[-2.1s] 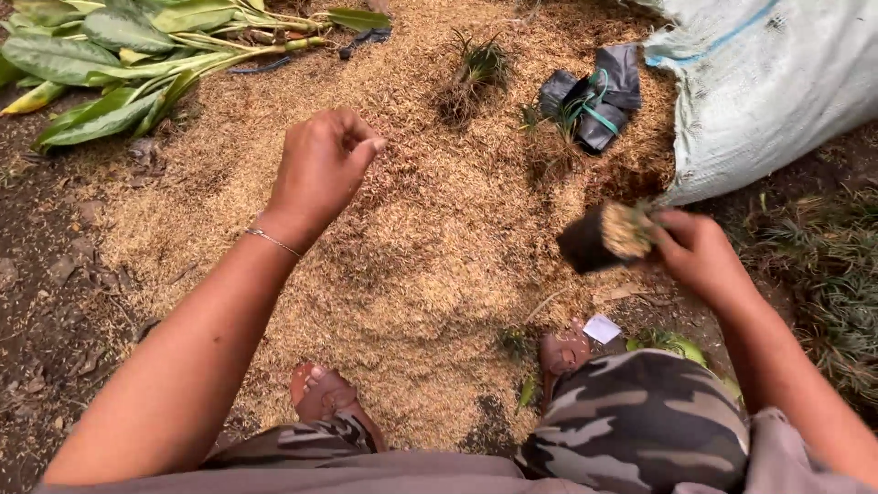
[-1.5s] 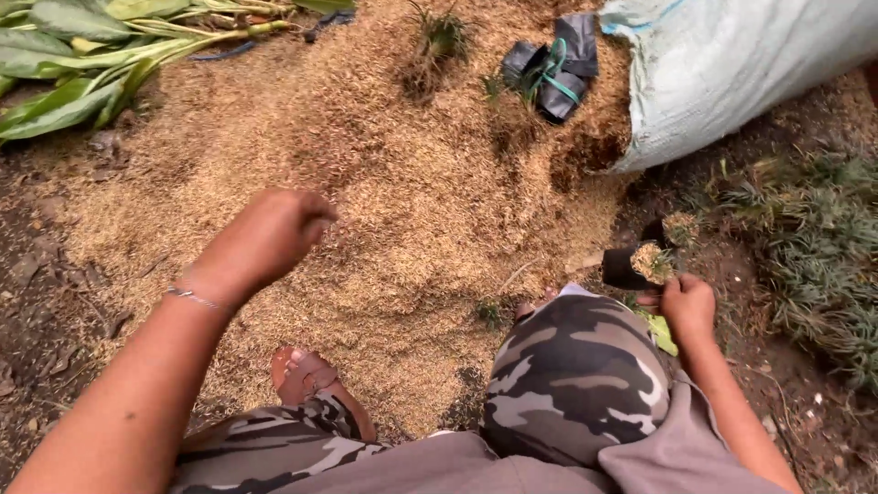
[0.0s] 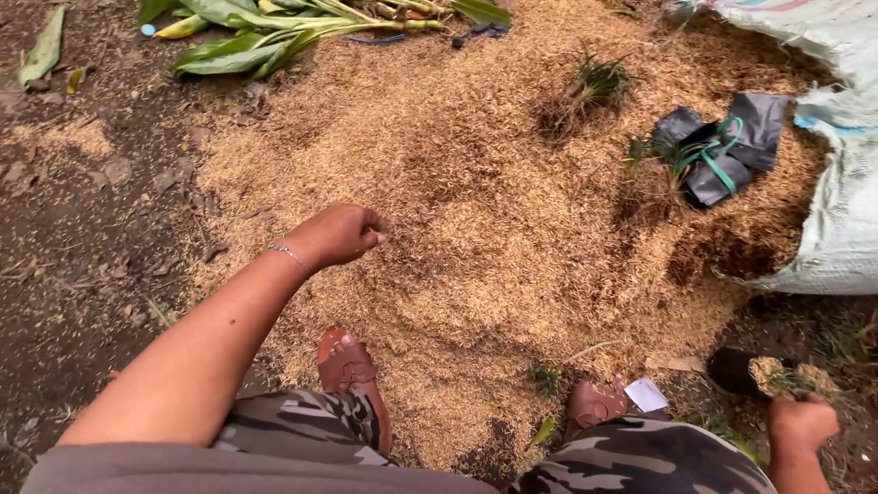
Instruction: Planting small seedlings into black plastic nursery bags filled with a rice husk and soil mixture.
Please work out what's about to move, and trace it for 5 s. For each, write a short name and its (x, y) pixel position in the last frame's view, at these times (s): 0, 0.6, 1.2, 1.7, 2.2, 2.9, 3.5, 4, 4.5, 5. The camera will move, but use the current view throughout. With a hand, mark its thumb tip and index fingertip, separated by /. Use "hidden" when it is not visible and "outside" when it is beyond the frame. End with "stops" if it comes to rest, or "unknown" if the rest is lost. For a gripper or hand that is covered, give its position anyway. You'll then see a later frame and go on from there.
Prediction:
black nursery bag with planted seedling: (748, 373) (655, 215) (282, 231) (317, 217) (291, 211) stops
black nursery bag with planted seedling: (809, 381) (643, 150) (272, 187) (305, 177) (286, 175) (295, 174) stops
black plastic nursery bag: (756, 128) hidden hidden hidden hidden hidden (776, 101) (802, 94) (809, 29) (564, 158)
left hand: (387, 240)/(387, 244) (273, 184)/(276, 186) (242, 275)/(243, 282) (238, 262)/(246, 268) (266, 270)/(271, 279) (329, 256)/(332, 237) (454, 164)/(480, 155) (549, 178)/(544, 191) (559, 144)/(545, 147) (538, 151)/(536, 150)
right hand: (775, 411)/(797, 398) (611, 156)/(611, 138) (262, 209)/(263, 204) (294, 204)/(292, 187) (246, 187)/(236, 163) (237, 320)/(219, 314) (754, 114)/(759, 120) (795, 112)/(842, 76) (804, 38)/(837, 2) (570, 160)/(556, 120)

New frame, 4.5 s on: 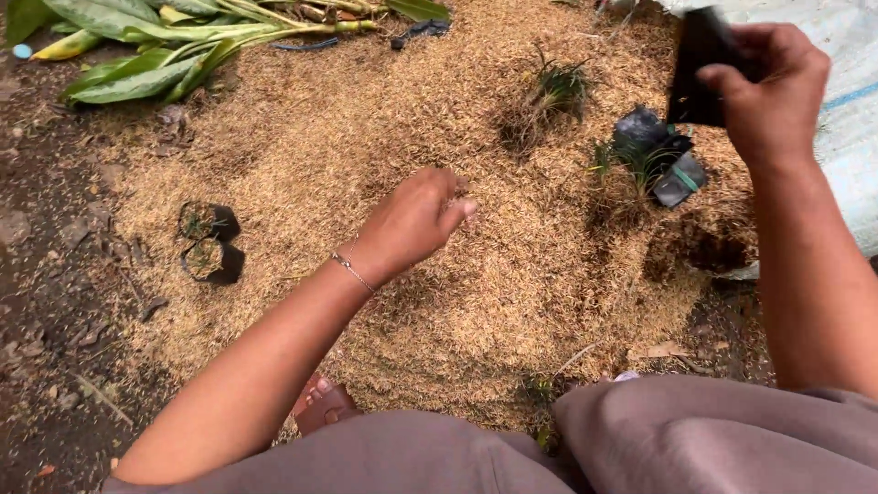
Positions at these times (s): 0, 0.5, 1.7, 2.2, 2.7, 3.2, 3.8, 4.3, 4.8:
black plastic nursery bag: (705, 71) (475, 253) (464, 234) (465, 251) (465, 271) (457, 241) (427, 246) (421, 243) (446, 233)
left hand: (476, 206)/(465, 203) (447, 240)/(445, 238) (422, 225)/(421, 231) (437, 239)/(435, 243) (441, 231)/(434, 233) (436, 244)/(444, 243) (399, 258)/(409, 250) (392, 259)/(398, 244) (430, 256)/(431, 222)
right hand: (702, 69)/(728, 36) (484, 242)/(464, 199) (491, 224)/(490, 228) (483, 245)/(477, 244) (474, 258)/(461, 268) (454, 274)/(456, 253) (459, 238)/(443, 234) (480, 276)/(459, 263) (500, 208)/(490, 163)

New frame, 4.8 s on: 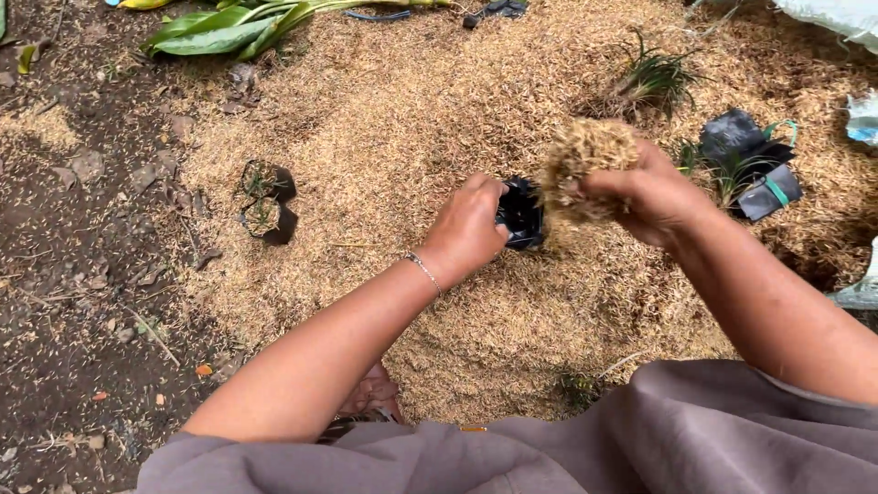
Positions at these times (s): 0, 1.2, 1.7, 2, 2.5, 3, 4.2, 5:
black plastic nursery bag: (520, 214) (531, 216) (584, 218) (587, 219) (603, 195) (595, 194) (590, 192) (602, 201)
left hand: (501, 235)/(505, 201) (519, 226)/(520, 176) (572, 201)/(588, 189) (576, 220)/(580, 218) (568, 232)/(555, 189) (559, 208)/(569, 204) (555, 208)/(573, 196) (573, 178)/(585, 196)
right hand: (586, 193)/(580, 147) (548, 233)/(553, 213) (599, 230)/(591, 223) (614, 242)/(607, 227) (628, 204)/(635, 203) (605, 211)/(616, 206) (599, 201)/(605, 196) (615, 234)/(613, 204)

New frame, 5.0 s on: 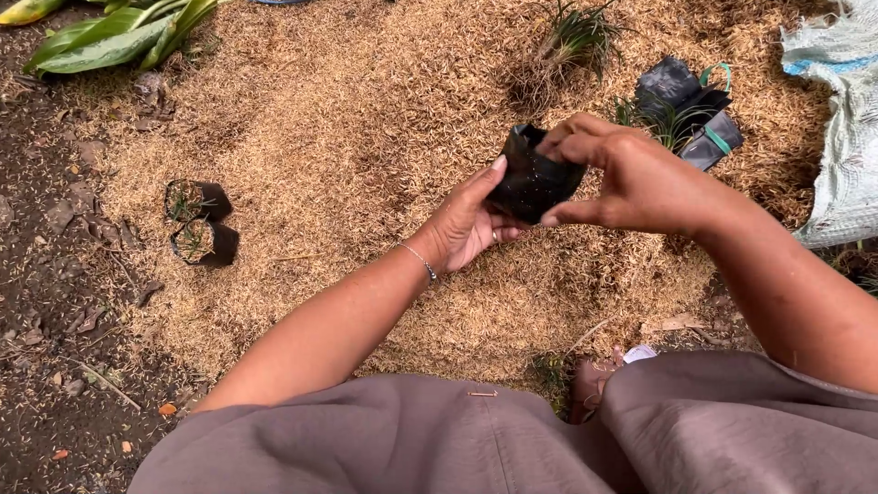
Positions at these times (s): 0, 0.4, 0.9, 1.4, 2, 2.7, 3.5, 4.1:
black plastic nursery bag: (535, 178) (541, 200) (542, 160) (534, 174) (537, 178) (539, 185) (539, 198) (537, 204)
left hand: (503, 157)/(522, 172) (511, 149)/(555, 177) (521, 208)/(502, 150) (509, 201)/(504, 150) (503, 205)/(514, 159) (534, 201)/(531, 171) (527, 206)/(531, 212) (508, 220)/(523, 219)
right hand: (547, 216)/(543, 183) (546, 178)/(555, 188) (549, 171)/(553, 145) (547, 189)/(551, 178) (562, 200)/(555, 193) (551, 212)/(534, 224) (560, 224)/(541, 208) (546, 240)/(537, 224)

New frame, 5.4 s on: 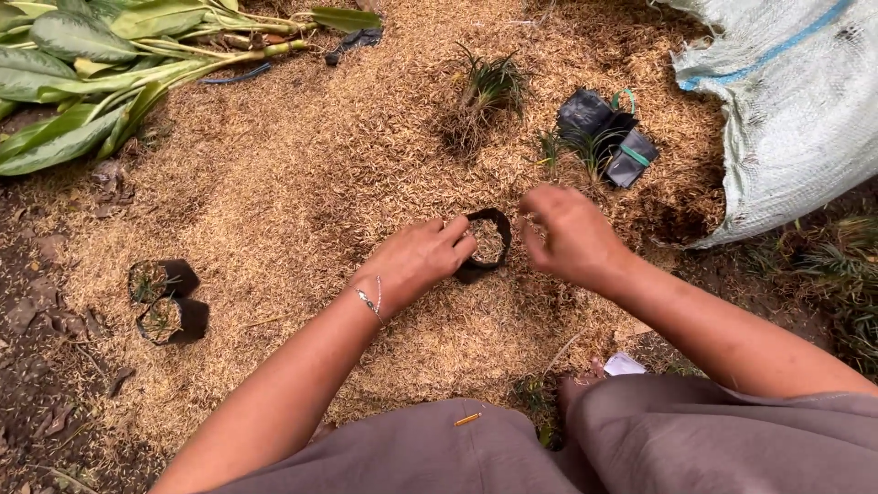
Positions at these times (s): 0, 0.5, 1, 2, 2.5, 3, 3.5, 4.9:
small grassy seedling with roots: (553, 162) (554, 165) (483, 183) (575, 257) (440, 241) (487, 216) (474, 219) (474, 234)
left hand: (429, 257)/(461, 248) (475, 226)/(485, 216) (507, 196)/(507, 201) (539, 262)/(551, 268) (454, 219)/(464, 224) (474, 224)/(472, 215) (480, 236)/(471, 235) (459, 246)/(458, 253)
right hand: (527, 229)/(518, 219) (553, 181)/(555, 176) (503, 227)/(512, 176) (570, 216)/(577, 217) (578, 298)/(567, 321) (542, 248)/(538, 241) (508, 234)/(497, 229) (500, 233)/(496, 230)

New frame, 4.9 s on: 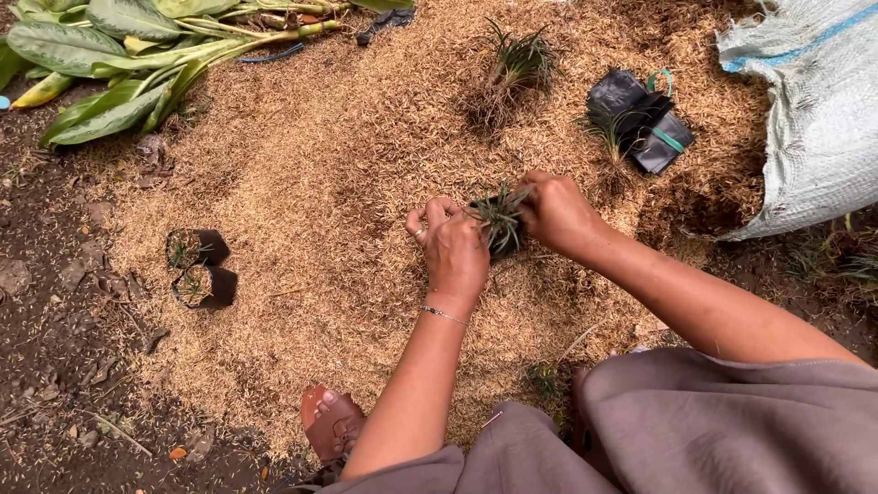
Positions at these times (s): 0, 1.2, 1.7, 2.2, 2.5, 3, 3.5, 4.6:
right hand: (524, 218)/(520, 215) (508, 232)/(494, 199) (521, 217)/(504, 221) (520, 207)/(504, 209) (507, 199)/(496, 199) (534, 225)/(513, 222) (521, 233)/(513, 233) (556, 234)/(535, 217)

